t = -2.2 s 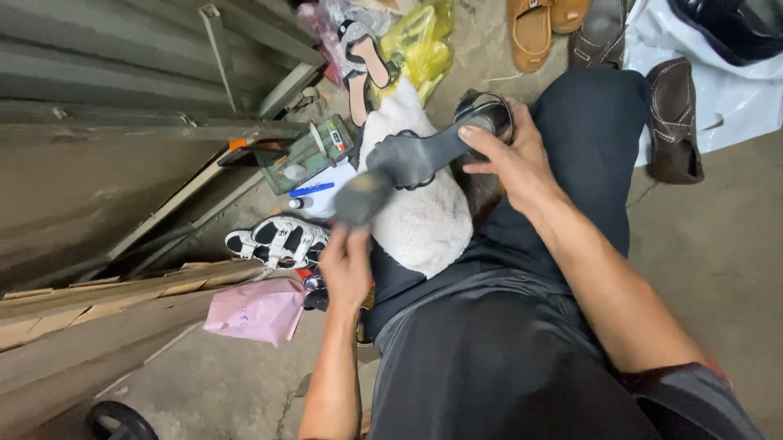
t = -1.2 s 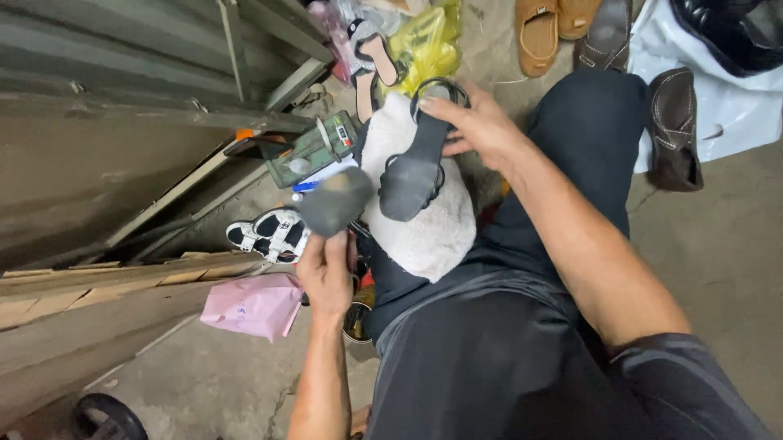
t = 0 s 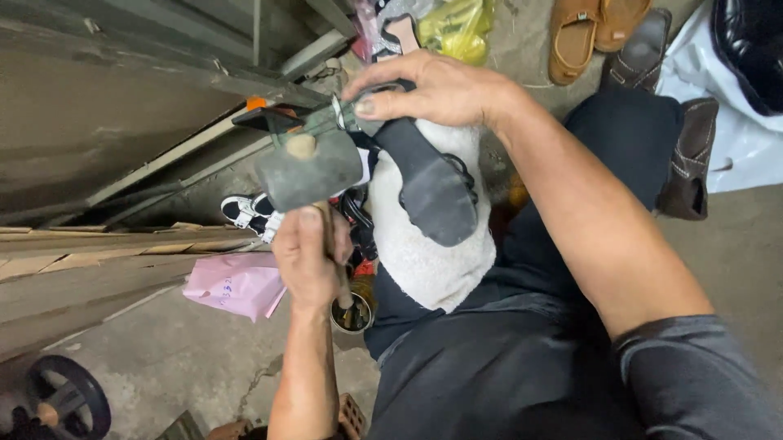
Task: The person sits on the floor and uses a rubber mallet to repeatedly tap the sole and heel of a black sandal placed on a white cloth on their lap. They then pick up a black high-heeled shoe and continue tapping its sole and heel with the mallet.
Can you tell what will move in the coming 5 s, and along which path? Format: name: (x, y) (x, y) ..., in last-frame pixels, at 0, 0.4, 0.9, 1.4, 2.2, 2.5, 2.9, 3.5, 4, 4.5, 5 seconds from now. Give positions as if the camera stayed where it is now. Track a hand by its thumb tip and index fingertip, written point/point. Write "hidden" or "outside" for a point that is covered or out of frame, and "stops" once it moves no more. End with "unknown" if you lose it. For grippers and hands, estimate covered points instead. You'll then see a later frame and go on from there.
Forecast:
rubber mallet with wooden handle: (308, 171) (366, 174) (367, 170) (371, 163) (340, 190) (350, 201) (342, 169) (376, 156) (395, 150) (415, 148) (424, 158)
black strappy heeled sandal: (418, 165) (423, 156) (426, 167) (429, 164) (412, 122) (417, 120) (437, 153) (453, 156) (448, 134) (450, 130) (446, 124)
left hand: (310, 211)/(324, 252) (358, 207)/(372, 197) (363, 202)/(374, 195) (366, 193)/(371, 210) (347, 229)/(337, 256) (353, 239)/(341, 265) (340, 202)/(348, 211) (372, 187)/(380, 197) (394, 174)/(403, 179) (406, 175)/(409, 158) (417, 181)/(413, 161)
right hand: (361, 110)/(344, 101) (369, 115)/(348, 103) (390, 112)/(367, 92) (382, 106)/(367, 81) (412, 36)/(407, 22) (435, 38)/(432, 21) (486, 129)/(485, 92) (481, 168)/(488, 122) (468, 157)/(484, 115) (478, 151)/(480, 117) (467, 155)/(477, 126)

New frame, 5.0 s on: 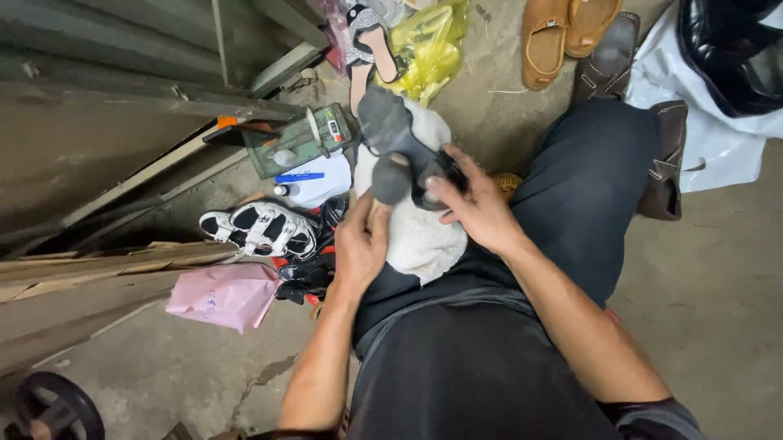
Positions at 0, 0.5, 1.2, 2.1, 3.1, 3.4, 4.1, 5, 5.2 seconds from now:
rubber mallet with wooden handle: (391, 180) (396, 185) (376, 188) (351, 184) (324, 182) (315, 191) (346, 189) (338, 204) (319, 205)
black strappy heeled sandal: (410, 147) (411, 143) (416, 140) (413, 170) (414, 185) (413, 165) (406, 168) (392, 168) (391, 177)
left hand: (385, 203)/(381, 182) (391, 212)/(393, 201) (374, 217)/(379, 208) (351, 219)/(354, 239) (320, 210)/(331, 227) (315, 222)/(321, 242) (338, 219)/(343, 216) (334, 233)/(344, 246) (348, 232)/(335, 234)
right hand: (429, 179)/(443, 145) (438, 172)/(441, 148) (438, 177)/(440, 159) (444, 215)/(434, 179) (465, 204)/(473, 128) (458, 136)/(474, 111) (427, 123)/(438, 103) (401, 178)/(442, 123) (388, 166)/(424, 99)

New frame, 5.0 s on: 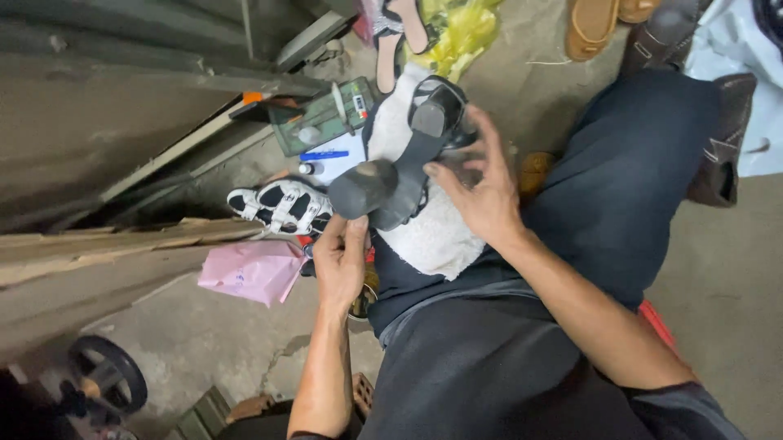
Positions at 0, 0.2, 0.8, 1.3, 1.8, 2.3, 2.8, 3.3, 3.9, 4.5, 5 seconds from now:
rubber mallet with wooden handle: (362, 191) (343, 190) (360, 195) (352, 176) (376, 175) (372, 175) (367, 173) (388, 169) (311, 193) (378, 199) (380, 173)
black strappy heeled sandal: (418, 154) (417, 163) (428, 175) (419, 167) (419, 162) (412, 151) (436, 172) (437, 171) (452, 180) (451, 129) (443, 133)
left hand: (357, 219)/(367, 233) (371, 219)/(357, 220) (362, 227)/(371, 230) (349, 208)/(362, 212) (369, 210)/(365, 228) (368, 208)/(378, 203) (355, 210)/(365, 201) (379, 206)/(383, 205) (330, 226)/(342, 238) (369, 233)/(370, 234) (378, 200)/(384, 191)
right hand: (428, 165)/(473, 107) (415, 152)/(455, 81) (417, 182)/(444, 102) (413, 123)/(390, 86) (421, 126)/(398, 92) (408, 197)/(428, 133) (446, 213)/(455, 166) (447, 215)/(448, 168) (473, 229)/(422, 179) (427, 139)/(421, 110) (422, 142)/(418, 119)

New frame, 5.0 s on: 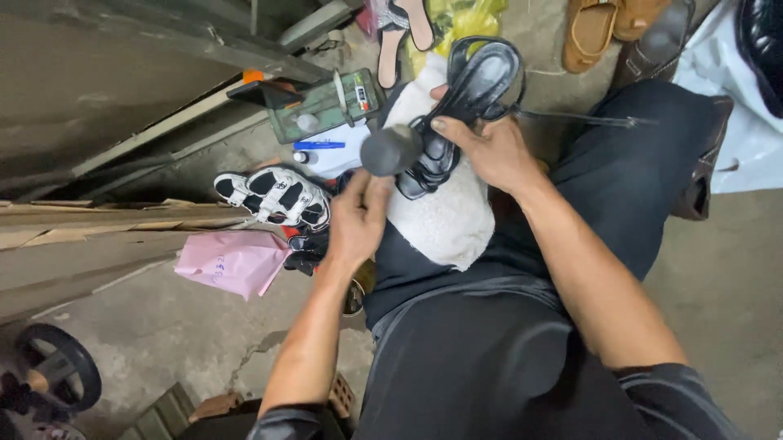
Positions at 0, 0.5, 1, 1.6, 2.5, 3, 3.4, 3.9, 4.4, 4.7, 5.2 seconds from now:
rubber mallet with wooden handle: (390, 152) (402, 155) (383, 146) (387, 139) (406, 139) (393, 145) (404, 148) (450, 166) (397, 165) (402, 154) (420, 159)
black strappy heeled sandal: (460, 112) (462, 110) (442, 139) (448, 147) (456, 151) (456, 157) (448, 154) (405, 149) (444, 137) (456, 143) (486, 152)
left hand: (387, 179)/(392, 172) (395, 178)/(395, 165) (376, 180)/(379, 169) (391, 163)/(396, 187) (401, 168)/(404, 190) (391, 186)/(390, 196) (398, 187)/(397, 211) (430, 204)/(425, 220) (393, 201)/(392, 203) (394, 191)/(395, 174) (411, 189)/(405, 165)
right hand: (438, 121)/(434, 97) (478, 125)/(473, 127) (450, 96)/(455, 68) (465, 146)/(489, 129) (446, 180)/(470, 111) (447, 188)/(461, 134) (437, 187)/(447, 136) (458, 169)/(453, 124) (460, 176)/(481, 134) (468, 178)/(497, 135) (503, 198)/(539, 156)

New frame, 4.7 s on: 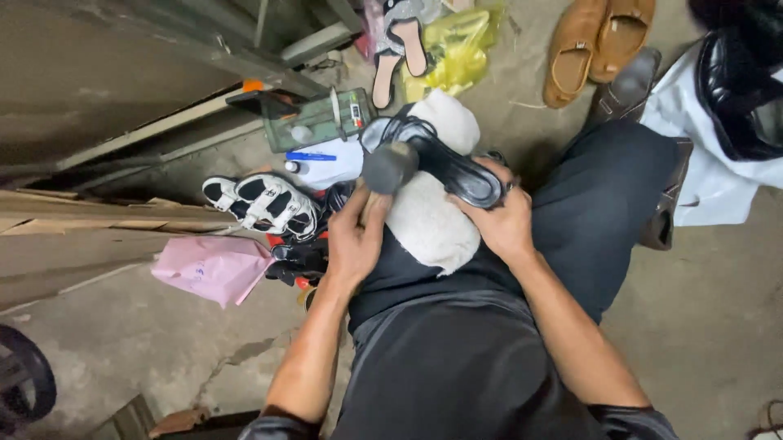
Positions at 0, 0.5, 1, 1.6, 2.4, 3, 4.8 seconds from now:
rubber mallet with wooden handle: (390, 169) (411, 172) (346, 153) (417, 160) (468, 213) (438, 220) (451, 207)
black strappy heeled sandal: (440, 163) (467, 173) (475, 174) (479, 171) (445, 178) (378, 189) hidden
left hand: (380, 201)/(382, 186) (396, 201)/(393, 178) (352, 207)/(351, 213) (397, 183)/(393, 179) (410, 234)/(402, 212) (362, 239)/(354, 248) (343, 232)/(336, 222)
right hand: (450, 195)/(477, 158) (480, 216)/(514, 179) (489, 212)/(518, 173) (486, 210)/(513, 171) (474, 217)/(499, 174) (407, 229)/(430, 169) (739, 227)/(740, 215)

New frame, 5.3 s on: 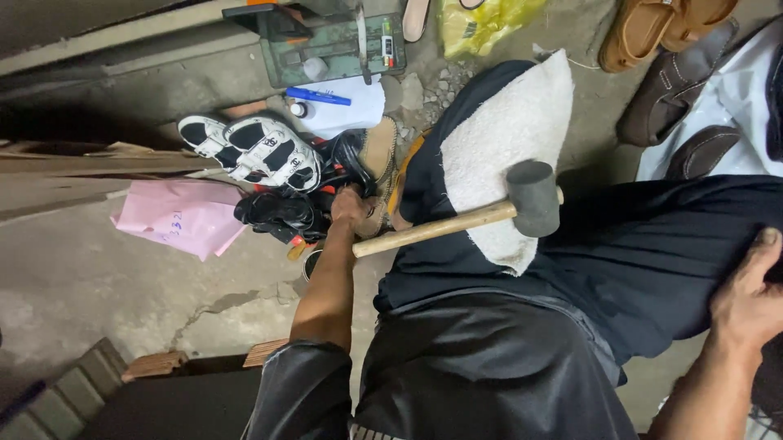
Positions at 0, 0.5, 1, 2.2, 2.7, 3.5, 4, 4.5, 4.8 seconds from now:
rubber mallet with wooden handle: (526, 200) (526, 200) (526, 200) (510, 186) (432, 178) (478, 110) (477, 121) (480, 142) (491, 163)
black strappy heeled sandal: (350, 163) (353, 193) (377, 171) (618, 139) (519, 131) (522, 142) (534, 142) (520, 152) (487, 100)
left hand: (378, 197)/(360, 191) (366, 216)/(345, 230) (403, 239)/(355, 261) (501, 219)/(479, 205) (439, 226)/(451, 230) (462, 150)/(465, 158) (470, 172)/(448, 148) (483, 199)/(474, 228) (488, 210)/(466, 240)
right hand: (772, 231)/(764, 242) (725, 178)/(736, 159) (740, 167)/(749, 151) (629, 180)/(694, 120) (528, 185)/(561, 143) (531, 183)/(561, 143) (525, 189)/(552, 146) (508, 185)/(530, 146) (501, 178)/(520, 143)

